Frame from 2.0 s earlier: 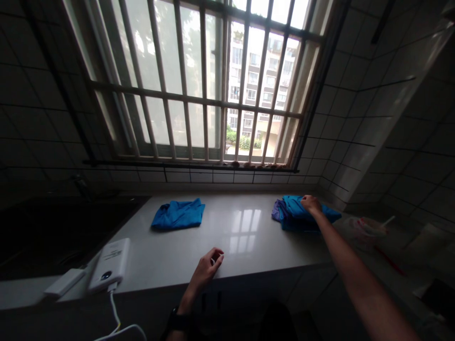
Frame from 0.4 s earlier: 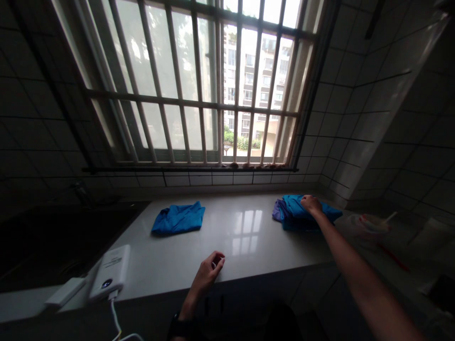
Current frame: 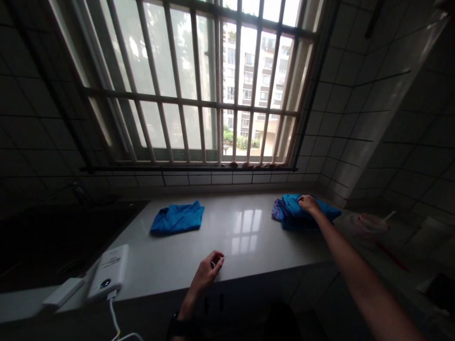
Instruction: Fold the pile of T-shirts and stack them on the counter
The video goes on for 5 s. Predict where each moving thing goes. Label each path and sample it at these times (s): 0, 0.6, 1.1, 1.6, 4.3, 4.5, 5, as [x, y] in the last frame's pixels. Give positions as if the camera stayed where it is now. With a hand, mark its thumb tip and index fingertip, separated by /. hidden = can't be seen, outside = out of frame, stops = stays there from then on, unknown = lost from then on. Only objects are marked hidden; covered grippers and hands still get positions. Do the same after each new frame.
blue T-shirt with white print: [304, 209] [303, 209] [303, 204] [243, 224] [208, 257] [206, 260] [218, 261]
left hand: [225, 258]/[224, 260] [225, 258]/[224, 260] [225, 258]/[224, 260] [224, 257]/[221, 246] [230, 245]/[224, 233] [235, 265]/[231, 248] [248, 247]/[249, 239]
right hand: [301, 202]/[298, 202] [301, 201]/[299, 202] [289, 188]/[292, 192] [242, 200]/[245, 204] [262, 234]/[261, 233] [260, 234]/[259, 233] [248, 236]/[248, 235]

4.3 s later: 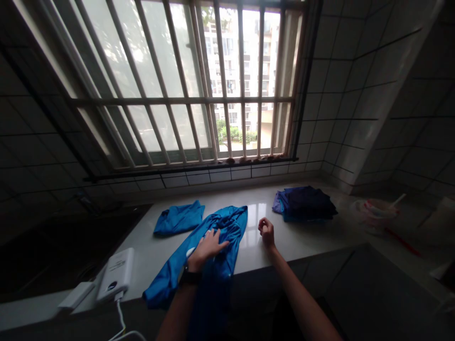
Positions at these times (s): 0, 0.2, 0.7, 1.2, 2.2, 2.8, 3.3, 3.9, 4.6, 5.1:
blue T-shirt with white print: [208, 254] [207, 257] [217, 258] [217, 257] [217, 258] [217, 258] [217, 258] [227, 256] [232, 259] [231, 264]
left hand: [230, 241]/[224, 229] [236, 259]/[233, 243] [248, 242]/[248, 234] [243, 235]/[243, 234] [243, 234]/[242, 238] [245, 236]/[243, 241] [244, 237]/[243, 242] [215, 232]/[206, 227] [224, 240]/[225, 228] unknown
right hand: [261, 228]/[261, 227] [260, 228]/[258, 227] [247, 231]/[247, 230] [239, 233]/[242, 238] [240, 234]/[242, 241] [240, 237]/[241, 241] [238, 238]/[241, 243] [251, 235]/[247, 232] stops

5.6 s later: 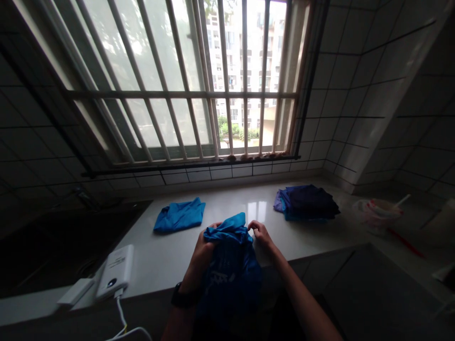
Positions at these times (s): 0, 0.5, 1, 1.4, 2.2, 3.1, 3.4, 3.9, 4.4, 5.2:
blue T-shirt with white print: [230, 263] [225, 262] [233, 247] [237, 269] [238, 274] [241, 297] [245, 277] [230, 255] [238, 258] [235, 267]
left hand: [225, 234]/[225, 229] [192, 219]/[179, 217] [198, 207]/[191, 199] [235, 257]/[234, 233] [200, 235]/[199, 238] [196, 246]/[195, 241] [237, 259]/[233, 236] [209, 221]/[208, 217] [188, 213]/[180, 213] [222, 238]/[220, 220]
right hand: [251, 232]/[247, 231] [246, 232]/[242, 237] [274, 195]/[269, 197] [250, 219]/[248, 223] [269, 261]/[279, 265] [282, 244]/[272, 247] [258, 237]/[249, 234] [252, 251]/[251, 255] [266, 216]/[270, 219] [249, 230]/[244, 230]

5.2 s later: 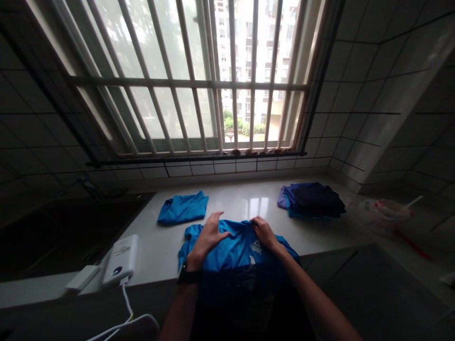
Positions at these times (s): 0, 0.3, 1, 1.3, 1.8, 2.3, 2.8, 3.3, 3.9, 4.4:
blue T-shirt with white print: [238, 260] [240, 263] [240, 245] [243, 250] [253, 267] [222, 261] [237, 249] [236, 249] [240, 248] [241, 247]
right hand: [253, 224]/[248, 225] [248, 228]/[245, 222] [273, 192]/[270, 202] [270, 196]/[265, 200] [254, 208]/[246, 211] [248, 239]/[250, 245] [256, 209]/[255, 198] [256, 217]/[253, 211] stops

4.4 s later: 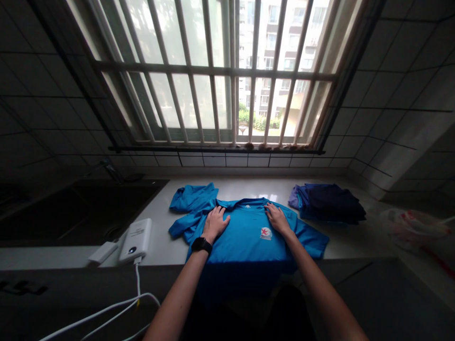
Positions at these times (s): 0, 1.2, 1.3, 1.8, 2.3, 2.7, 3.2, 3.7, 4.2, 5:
blue T-shirt with white print: [247, 242] [247, 244] [247, 245] [245, 243] [245, 244] [245, 242] [244, 242] [237, 244] [236, 244] [234, 241]
left hand: [228, 216]/[225, 208] [217, 208]/[213, 197] [204, 212]/[202, 203] [202, 211]/[206, 203] [233, 217]/[232, 207] [234, 217]/[232, 207] [234, 216]/[232, 206] [234, 217]/[232, 206] [233, 217]/[232, 207] [191, 220]/[189, 217]
right hand: [266, 212]/[263, 207] [263, 213]/[264, 205] [263, 213]/[263, 205] [261, 212]/[260, 204] [263, 210]/[263, 203] [311, 226]/[316, 222] [300, 212]/[303, 218] [271, 229]/[267, 225] [251, 229]/[248, 217] [251, 225]/[248, 215]

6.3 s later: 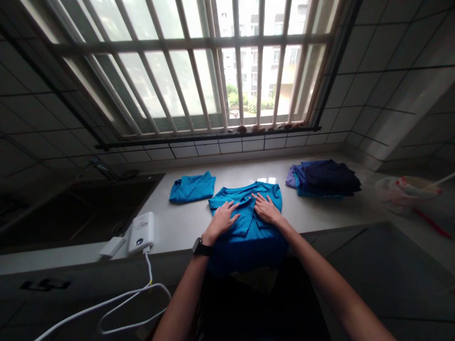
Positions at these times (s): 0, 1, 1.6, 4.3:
blue T-shirt with white print: [247, 224] [240, 213] [249, 217] [252, 213]
left hand: [239, 215]/[240, 205] [222, 155]/[221, 153] [209, 231]/[217, 224] [226, 212]/[225, 203]
right hand: [254, 207]/[248, 201] [252, 154]/[256, 153] [295, 226]/[291, 225] [273, 193]/[274, 190]

